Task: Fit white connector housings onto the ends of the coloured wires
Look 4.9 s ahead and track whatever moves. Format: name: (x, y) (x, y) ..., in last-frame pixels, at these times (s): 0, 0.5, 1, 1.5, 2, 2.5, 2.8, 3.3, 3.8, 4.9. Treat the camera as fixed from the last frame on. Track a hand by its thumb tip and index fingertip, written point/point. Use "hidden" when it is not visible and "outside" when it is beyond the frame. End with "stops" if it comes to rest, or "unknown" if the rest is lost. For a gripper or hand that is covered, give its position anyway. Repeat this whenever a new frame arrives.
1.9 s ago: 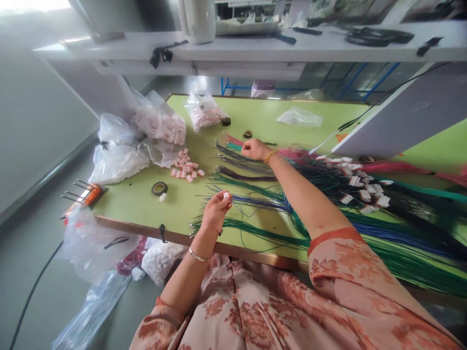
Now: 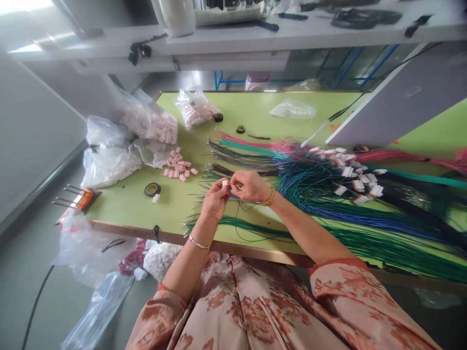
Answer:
right hand: (233, 186)/(233, 188) (232, 185)/(232, 187) (231, 181)/(233, 184) (241, 158)/(240, 159) (229, 148)/(229, 149) (221, 162)/(222, 163) (229, 176)/(231, 177) (230, 179)/(231, 179) (229, 181)/(229, 182) (227, 145)/(226, 147)

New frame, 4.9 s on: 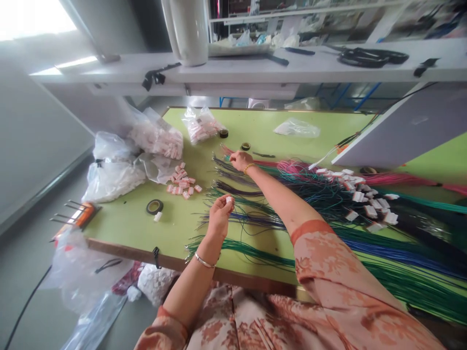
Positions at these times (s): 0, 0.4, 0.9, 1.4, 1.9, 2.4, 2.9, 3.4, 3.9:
white connector housing: (229, 200) (229, 200) (229, 200) (232, 193) (237, 189) (239, 188) (239, 186) (239, 187) (233, 188)
thin teal wire: hidden hidden (257, 164) (264, 194) (261, 206) (260, 207) (254, 212) (252, 211) hidden
left hand: (234, 199)/(230, 196) (234, 199)/(230, 197) (234, 199)/(230, 196) (238, 194)/(232, 190) (242, 191)/(236, 186) (244, 190)/(238, 186) (245, 187)/(240, 183) (245, 188)/(238, 185) (239, 187)/(234, 185)
right hand: (233, 162)/(231, 163) (233, 164)/(232, 160) (230, 159)/(229, 160) (240, 181)/(241, 181) (246, 189)/(247, 191) (246, 188)/(248, 191) (246, 187)/(246, 191) (243, 187)/(244, 191) (252, 159)/(250, 159)

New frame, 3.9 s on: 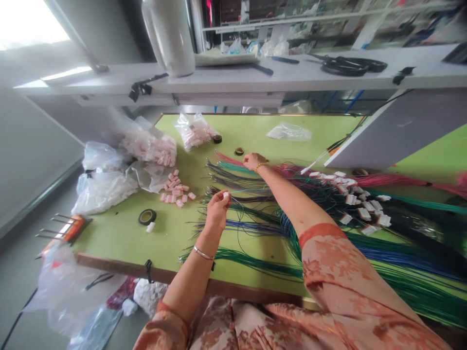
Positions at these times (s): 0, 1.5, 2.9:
right hand: (246, 164)/(243, 164) (226, 182)/(227, 182) (236, 198)/(236, 200)

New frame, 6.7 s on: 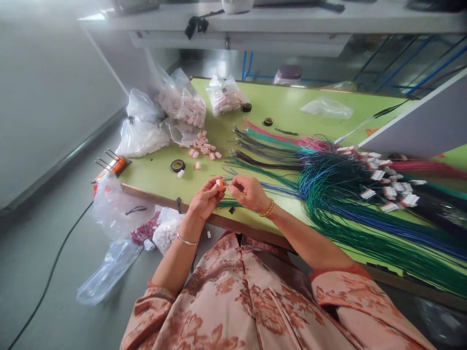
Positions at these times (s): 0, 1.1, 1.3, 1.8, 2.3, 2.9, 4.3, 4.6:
white connector housing: (220, 182) (222, 188) (223, 190) (223, 190) (219, 190) (219, 194) (220, 187) (225, 186)
thin blue wire: hidden hidden hidden hidden hidden (279, 188) (256, 208) (252, 219)
left hand: (219, 184)/(219, 177) (226, 191)/(223, 185) (228, 192)/(223, 186) (228, 192)/(223, 186) (223, 191)/(220, 186) (223, 195)/(220, 190) (223, 190)/(222, 184) (228, 191)/(226, 182)
right hand: (230, 188)/(233, 193) (228, 192)/(232, 198) (228, 193)/(231, 199) (229, 194)/(230, 199) (244, 182)/(242, 183) (241, 180)/(240, 180) (229, 186)/(231, 189) (232, 190)/(237, 195)

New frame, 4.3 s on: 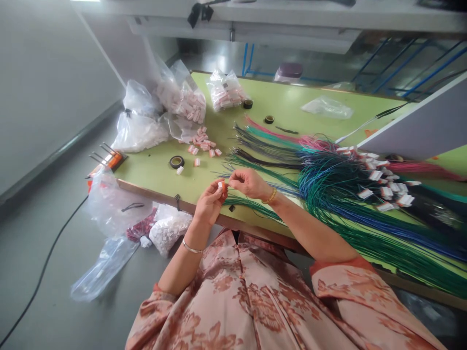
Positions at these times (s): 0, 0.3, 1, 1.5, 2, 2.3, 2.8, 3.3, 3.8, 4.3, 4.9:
white connector housing: (221, 185) (226, 184) (229, 187) (230, 187) (233, 187) (229, 185) (229, 185) (228, 184) (231, 182) (233, 183) (239, 184)
thin blue wire: (257, 206) (253, 217) (253, 221) (253, 222) (254, 221) hidden hidden hidden hidden hidden hidden
thin dark green wire: hidden hidden hidden hidden hidden hidden (278, 173) (263, 191) (255, 214) (254, 217) (254, 218)
left hand: (224, 187)/(223, 181) (229, 188)/(227, 180) (234, 190)/(230, 183) (235, 189)/(231, 183) (236, 188)/(232, 182) (233, 186)/(229, 181) (233, 188)/(230, 183) (232, 185)/(229, 180) (234, 184)/(231, 177) (238, 186)/(233, 179) (245, 185)/(240, 181)
right hand: (230, 184)/(231, 187) (233, 188)/(238, 192) (234, 190)/(240, 196) (236, 193)/(238, 197) (240, 187)/(243, 193) (251, 165)/(248, 168) (249, 162)/(247, 161) (230, 166)/(231, 167) (241, 186)/(242, 189) (241, 187)/(245, 192) (242, 188)/(246, 192)

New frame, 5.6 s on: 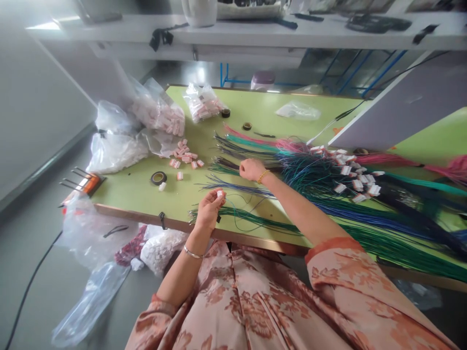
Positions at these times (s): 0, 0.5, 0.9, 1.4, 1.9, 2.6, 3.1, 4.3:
white connector housing: (220, 193) (220, 194) (219, 191) (222, 188) (223, 188) (227, 189) (225, 184) (224, 185)
thin black wire: hidden (261, 178) (246, 197) (237, 218) (239, 221) (239, 223) hidden hidden
left hand: (224, 195)/(221, 190) (223, 196)/(221, 191) (222, 192)/(219, 186) (226, 191)/(222, 184) (227, 191)/(222, 185) (233, 190)/(228, 186) (230, 185)/(226, 181) (228, 185)/(224, 180)
right hand: (242, 172)/(242, 174) (236, 165)/(235, 165) (223, 175)/(225, 177) (232, 192)/(233, 193) (232, 193)/(234, 195) (233, 193)/(237, 196) (244, 163)/(243, 166) (225, 156)/(225, 158)

